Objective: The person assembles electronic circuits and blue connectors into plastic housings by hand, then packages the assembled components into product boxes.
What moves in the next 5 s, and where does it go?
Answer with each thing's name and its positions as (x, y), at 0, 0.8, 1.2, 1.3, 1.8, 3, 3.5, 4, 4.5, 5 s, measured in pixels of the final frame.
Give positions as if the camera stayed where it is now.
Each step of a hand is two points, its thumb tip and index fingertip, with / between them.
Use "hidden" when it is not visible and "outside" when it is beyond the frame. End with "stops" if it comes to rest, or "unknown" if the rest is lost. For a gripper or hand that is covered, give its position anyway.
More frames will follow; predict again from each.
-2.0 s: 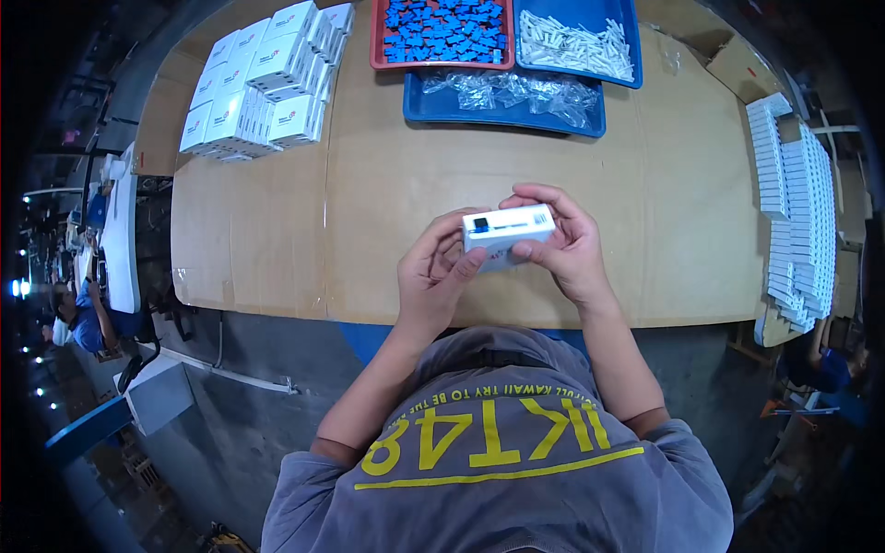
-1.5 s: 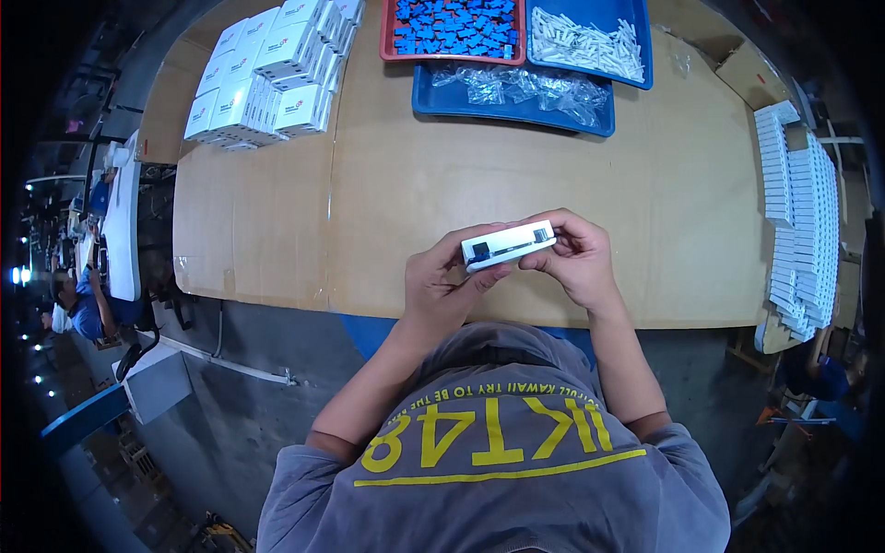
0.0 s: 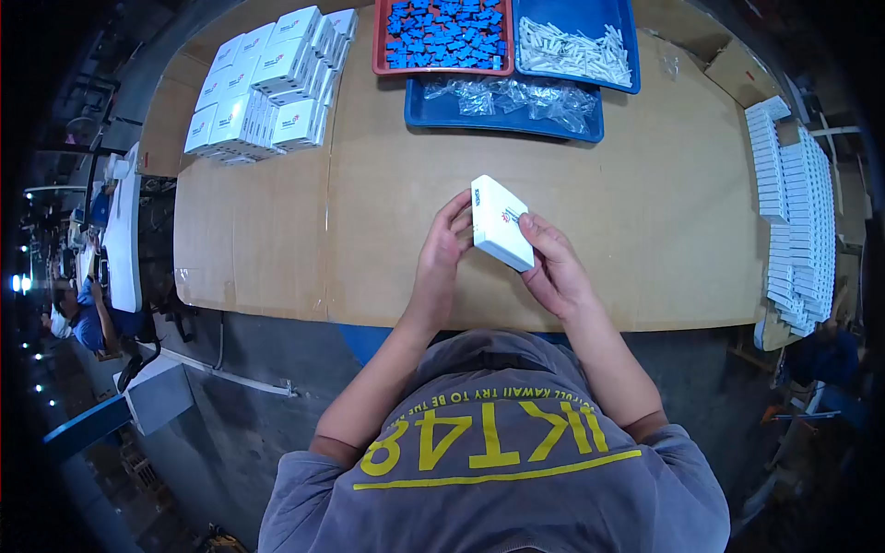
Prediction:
white plastic housing box with logo: (501, 224) (482, 228) (486, 225) (489, 218) (517, 221) (786, 140) (781, 121) (779, 120) (782, 118) hidden
left hand: (474, 238)/(468, 202) (496, 258)/(459, 197) (501, 259)/(457, 191) (495, 249)/(450, 189) (501, 260)/(499, 223) (536, 257)/(537, 225) (533, 262)/(534, 229) (524, 265)/(532, 231) (531, 264)/(536, 230) (549, 255)/(543, 225)
right hand: (525, 220)/(504, 213) (510, 238)/(505, 221) (501, 246)/(509, 217) (513, 238)/(517, 210) (502, 268)/(539, 186) (774, 130)/(793, 150) (770, 112)/(786, 129) (770, 110)/(786, 131) (768, 119)/(786, 138) (704, 204)/(707, 194)

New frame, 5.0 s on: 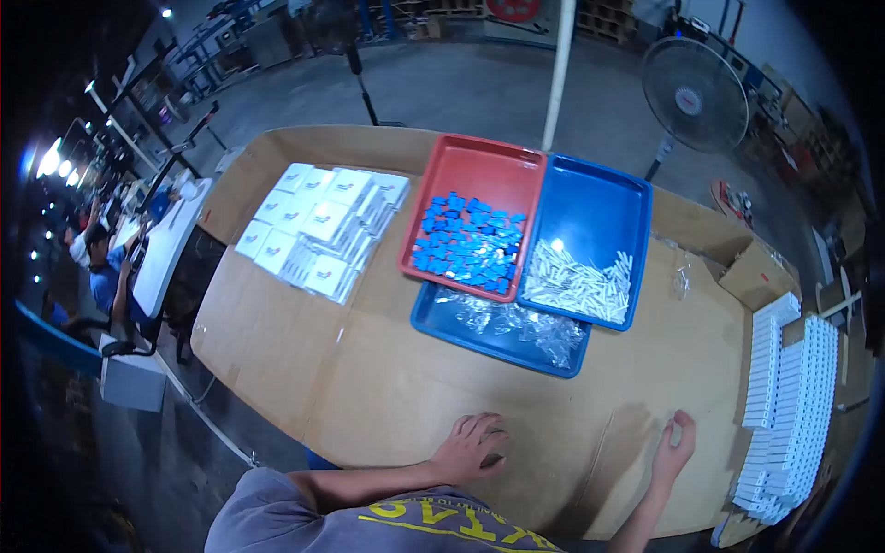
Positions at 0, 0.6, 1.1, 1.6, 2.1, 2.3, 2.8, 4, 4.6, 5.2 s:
white plastic housing box with logo: hidden hidden hidden hidden hidden hidden (337, 137) (439, 461) (436, 451) (436, 440)
left hand: (502, 459)/(505, 433) (397, 413)/(394, 399) (336, 397)/(314, 381) (343, 404)/(325, 387) (346, 407)/(330, 392) (346, 406)/(330, 392) (342, 400)/(323, 385) (430, 439)/(459, 443) (430, 432)/(457, 436) (432, 424)/(456, 429)
right hand: (674, 425)/(680, 416) (510, 384)/(512, 374) (362, 149)/(369, 143) (349, 161)/(357, 151) (349, 176)/(351, 165) (355, 174)/(356, 163) (342, 138)/(339, 119) (423, 482)/(448, 440) (418, 476)/(441, 430) (433, 468)/(444, 423)

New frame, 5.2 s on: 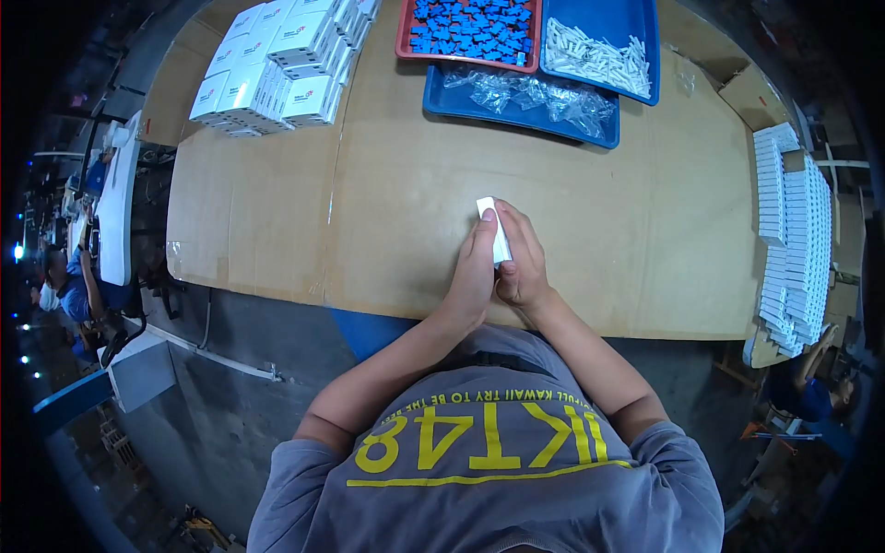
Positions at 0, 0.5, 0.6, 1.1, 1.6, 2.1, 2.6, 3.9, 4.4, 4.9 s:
white plastic housing box with logo: (494, 231) (480, 218) (479, 219) (476, 209) (478, 208) (474, 216) (479, 209) (454, 211) (494, 238) (500, 233)
left hand: (484, 213)/(507, 218) (473, 203)/(474, 184) (475, 204)/(465, 175) (475, 202)/(467, 170) (474, 207)/(467, 173) (468, 217)/(464, 181) (491, 234)/(461, 165) (447, 232)/(443, 168) (457, 200)/(510, 204) (467, 200)/(515, 208)
right hand: (505, 261)/(499, 206) (505, 224)/(496, 189) (495, 226)/(490, 195) (486, 230)/(484, 192) (490, 230)/(486, 192) (489, 237)/(485, 199) (496, 212)/(479, 200) (479, 233)/(480, 194) (478, 278)/(488, 204) (491, 279)/(504, 198)

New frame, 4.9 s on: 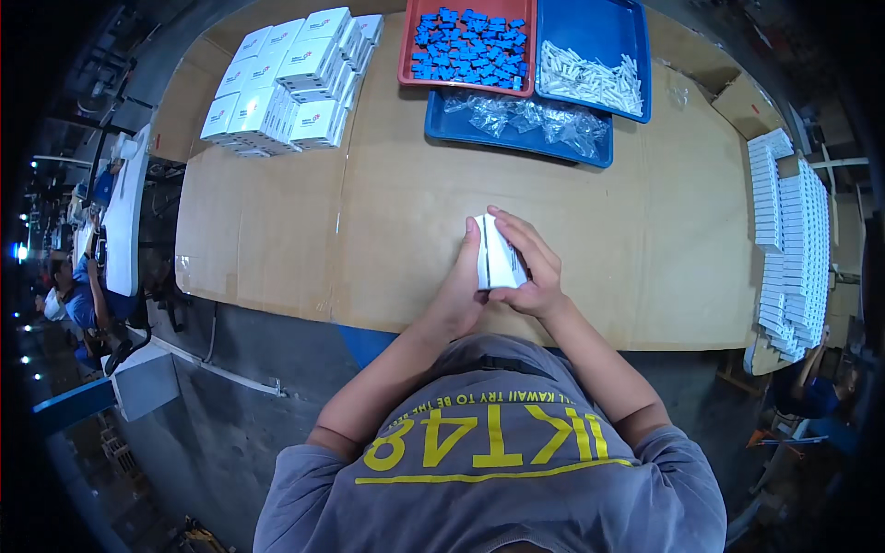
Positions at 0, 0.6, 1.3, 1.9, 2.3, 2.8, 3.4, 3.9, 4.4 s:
white plastic housing box with logo: (498, 253) (472, 231) (462, 234) (482, 229) (469, 231) (470, 233) (468, 235) (465, 242) (467, 252)
left hand: (467, 222)/(512, 229) (457, 215)/(474, 211) (448, 221)/(476, 227) (487, 246)/(463, 194) (456, 214)/(464, 189) (454, 228)/(466, 192) (457, 235)/(462, 190) (481, 258)/(450, 195) (462, 273)/(460, 207)
right hand: (489, 296)/(501, 220) (488, 260)/(484, 221) (484, 261)/(481, 230) (500, 231)/(487, 228) (473, 251)/(480, 216) (481, 262)/(486, 223) (487, 252)/(487, 217) (474, 246)/(468, 220) (480, 259)/(474, 224)

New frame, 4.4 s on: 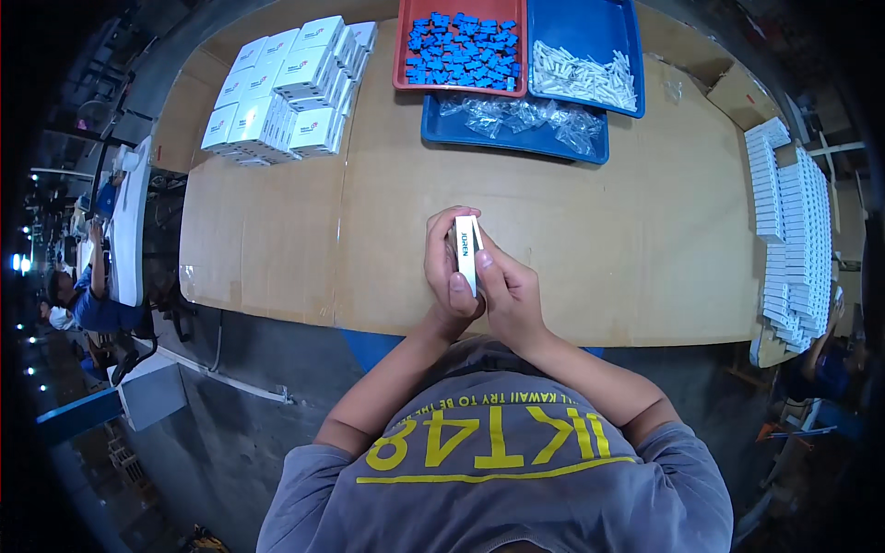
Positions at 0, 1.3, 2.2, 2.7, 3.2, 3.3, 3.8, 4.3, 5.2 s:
white plastic housing box with logo: (466, 252) (500, 235) (468, 233) (469, 233) (487, 229) (478, 238) (457, 236) (456, 245) (466, 238)
left hand: (460, 272)/(458, 208) (470, 220)/(510, 222) (456, 220)/(478, 219) (467, 226)/(473, 210) (498, 255)/(464, 192) (468, 237)/(457, 195) (424, 230)/(446, 195) (426, 237)/(449, 203) (448, 231)/(462, 209)
right hand: (478, 258)/(472, 224) (496, 275)/(501, 206) (494, 259)/(485, 226) (499, 254)/(489, 224) (495, 237)/(490, 218) (485, 248)/(486, 218) (462, 266)/(471, 227) (466, 269)/(472, 237) (473, 265)/(477, 232)

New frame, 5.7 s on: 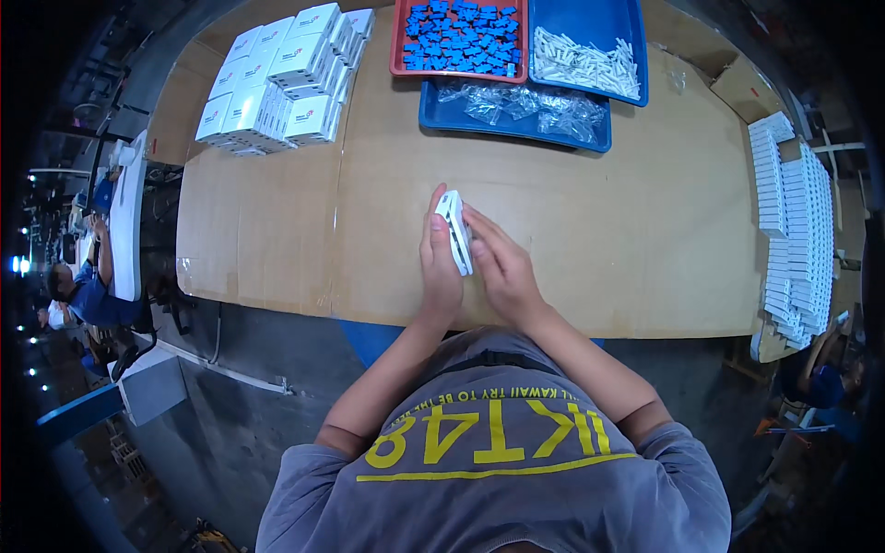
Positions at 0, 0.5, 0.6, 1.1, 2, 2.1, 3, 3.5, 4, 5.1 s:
white plastic housing box with logo: (454, 231) (482, 247) (481, 247) (463, 239) (460, 227) (477, 237) (500, 229) (470, 220) (470, 223) (472, 228)
left hand: (433, 218)/(449, 191) (465, 257)/(476, 196) (468, 261)/(475, 196) (474, 252)/(454, 197) (442, 218)/(463, 194) (447, 213)/(483, 206) (506, 237)/(471, 185) (472, 215)/(472, 199) (470, 219)/(475, 207) (467, 209)/(454, 178)
right hand: (473, 246)/(472, 214) (506, 231)/(471, 235) (504, 229)/(471, 234) (469, 245)/(469, 211) (475, 247)/(490, 202) (474, 268)/(490, 202) (545, 219)/(505, 194) (493, 250)/(489, 217) (490, 250)/(486, 222) (477, 240)/(479, 212)

